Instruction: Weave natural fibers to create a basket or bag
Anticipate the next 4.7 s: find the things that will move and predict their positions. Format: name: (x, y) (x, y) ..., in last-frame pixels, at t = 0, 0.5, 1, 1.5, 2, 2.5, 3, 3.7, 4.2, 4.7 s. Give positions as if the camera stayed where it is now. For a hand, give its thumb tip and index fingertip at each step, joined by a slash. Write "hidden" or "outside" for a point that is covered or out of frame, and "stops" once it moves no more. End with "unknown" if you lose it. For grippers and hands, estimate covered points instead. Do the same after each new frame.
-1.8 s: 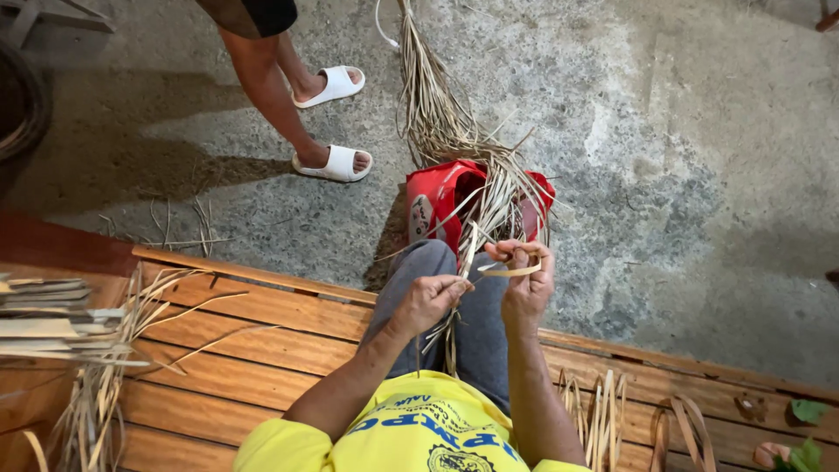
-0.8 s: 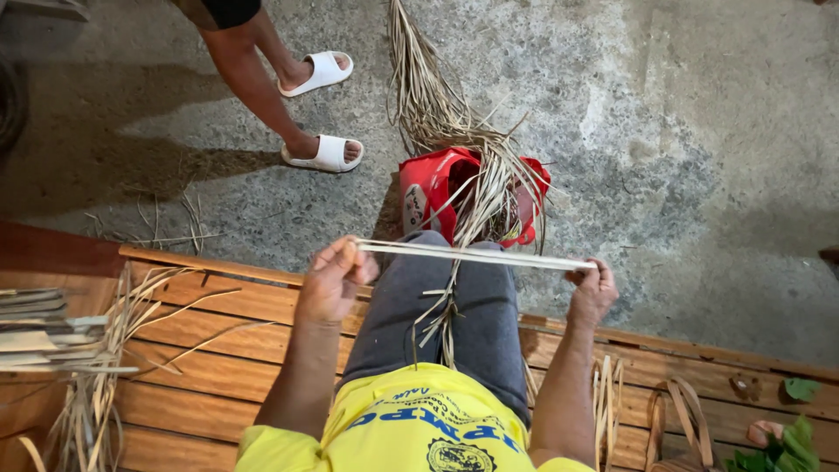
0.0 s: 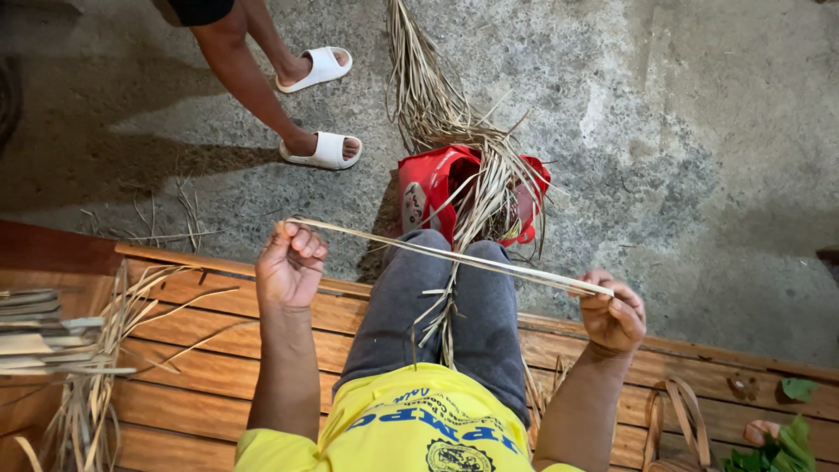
dried fiber strip: (452, 256) (455, 255) (459, 256) (459, 255) (457, 256) (461, 254) (454, 254) (520, 277) (565, 293) (564, 296)
left hand: (282, 225)/(291, 232) (289, 226)/(299, 232) (300, 226)/(306, 231) (297, 226)/(305, 231) (295, 226)/(305, 230) (305, 218)/(314, 222) (301, 223)/(310, 226) (358, 250)/(360, 253) (407, 281)/(405, 296) (410, 278)/(408, 292)
right hand: (614, 308)/(602, 299) (614, 306)/(605, 300) (616, 307)/(608, 300) (611, 305)/(603, 299) (610, 306)/(601, 300) (618, 313)/(610, 307) (612, 312)/(606, 305) (693, 315)/(697, 307) (761, 322)/(768, 316) (762, 320)/(766, 317)

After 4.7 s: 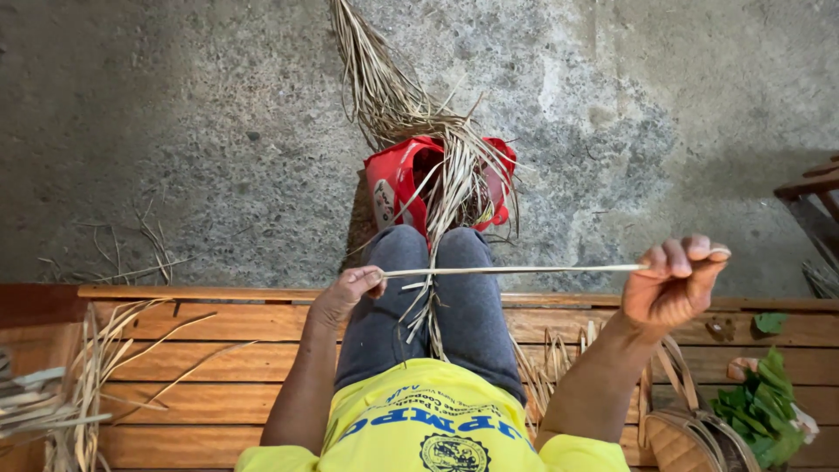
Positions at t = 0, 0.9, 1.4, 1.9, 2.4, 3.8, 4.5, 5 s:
dried fiber strip: (531, 270) (422, 271) stops
left hand: (382, 276)/(383, 290) (456, 283)/(454, 271) (450, 280)/(451, 277) stops
right hand: (715, 264)/(717, 260) (460, 285)/(463, 247) (458, 286)/(454, 254) (450, 285)/(445, 277) stops

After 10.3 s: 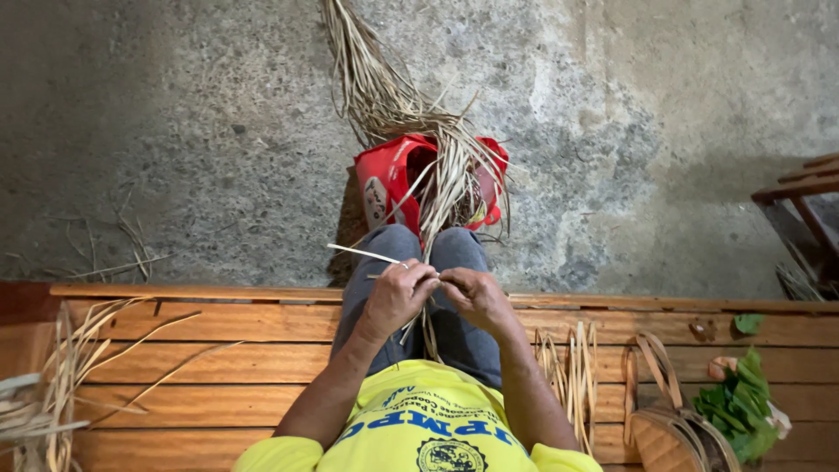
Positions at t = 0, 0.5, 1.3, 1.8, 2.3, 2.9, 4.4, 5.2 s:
dried fiber strip: (409, 265) (423, 263) (469, 275) hidden hidden hidden hidden hidden
dried fiber strip: hidden hidden hidden hidden hidden hidden (435, 290) (431, 315)
left hand: (439, 281)/(438, 276) (430, 281)/(427, 280) (392, 214)/(390, 214) (564, 344)/(552, 343) (537, 321)/(545, 305) (435, 298)/(422, 293) (421, 296)/(420, 292) (410, 327)/(396, 335)
right hand: (443, 286)/(433, 278) (453, 273)/(447, 266) (545, 339)/(542, 335) outside unknown

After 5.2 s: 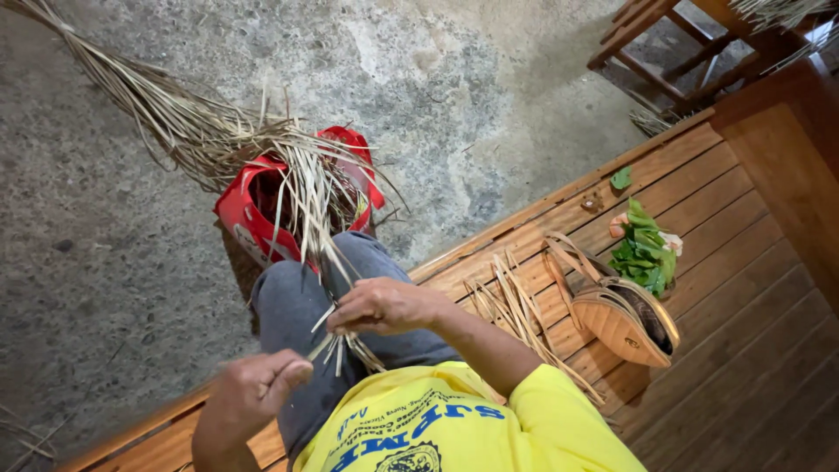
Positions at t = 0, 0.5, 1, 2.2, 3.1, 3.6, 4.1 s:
dried fiber strip: (323, 344) (259, 338) (421, 213) (374, 227) (457, 176) (441, 154) (397, 209)
left hand: (306, 368)/(300, 381) outside/(23, 431) outside (304, 239)/(310, 229) (209, 241)/(201, 241) (190, 265)/(202, 260) (81, 325)/(94, 322)
right hand: (342, 336)/(325, 329) (380, 274)/(369, 273) (536, 135)/(535, 137) (435, 211)/(430, 199) unknown

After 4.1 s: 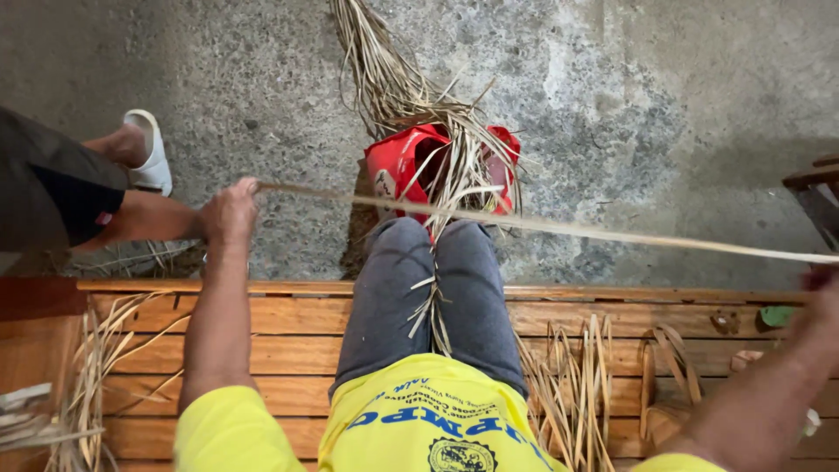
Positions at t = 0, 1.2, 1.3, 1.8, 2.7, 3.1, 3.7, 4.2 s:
dried fiber strip: (537, 226) (456, 251) (448, 262) (410, 277) (394, 289) (401, 291) (416, 295) (426, 297)
small knife: hidden hidden hidden hidden hidden (533, 458) (532, 351) (540, 345)
left hand: (256, 188)/(263, 190) (536, 297)/(534, 287) (535, 306)/(535, 300) (494, 270)/(496, 272) (487, 272)/(488, 271) (495, 277)/(496, 277) (516, 307)/(516, 306) (526, 323)/(523, 323)
right hand: (838, 251)/(812, 255) (541, 304)/(537, 300) (548, 311)/(541, 305) (540, 429)/(541, 444) (508, 444)/(504, 439) (522, 462)/(522, 464) (531, 358)/(527, 353) (536, 341)/(535, 336)

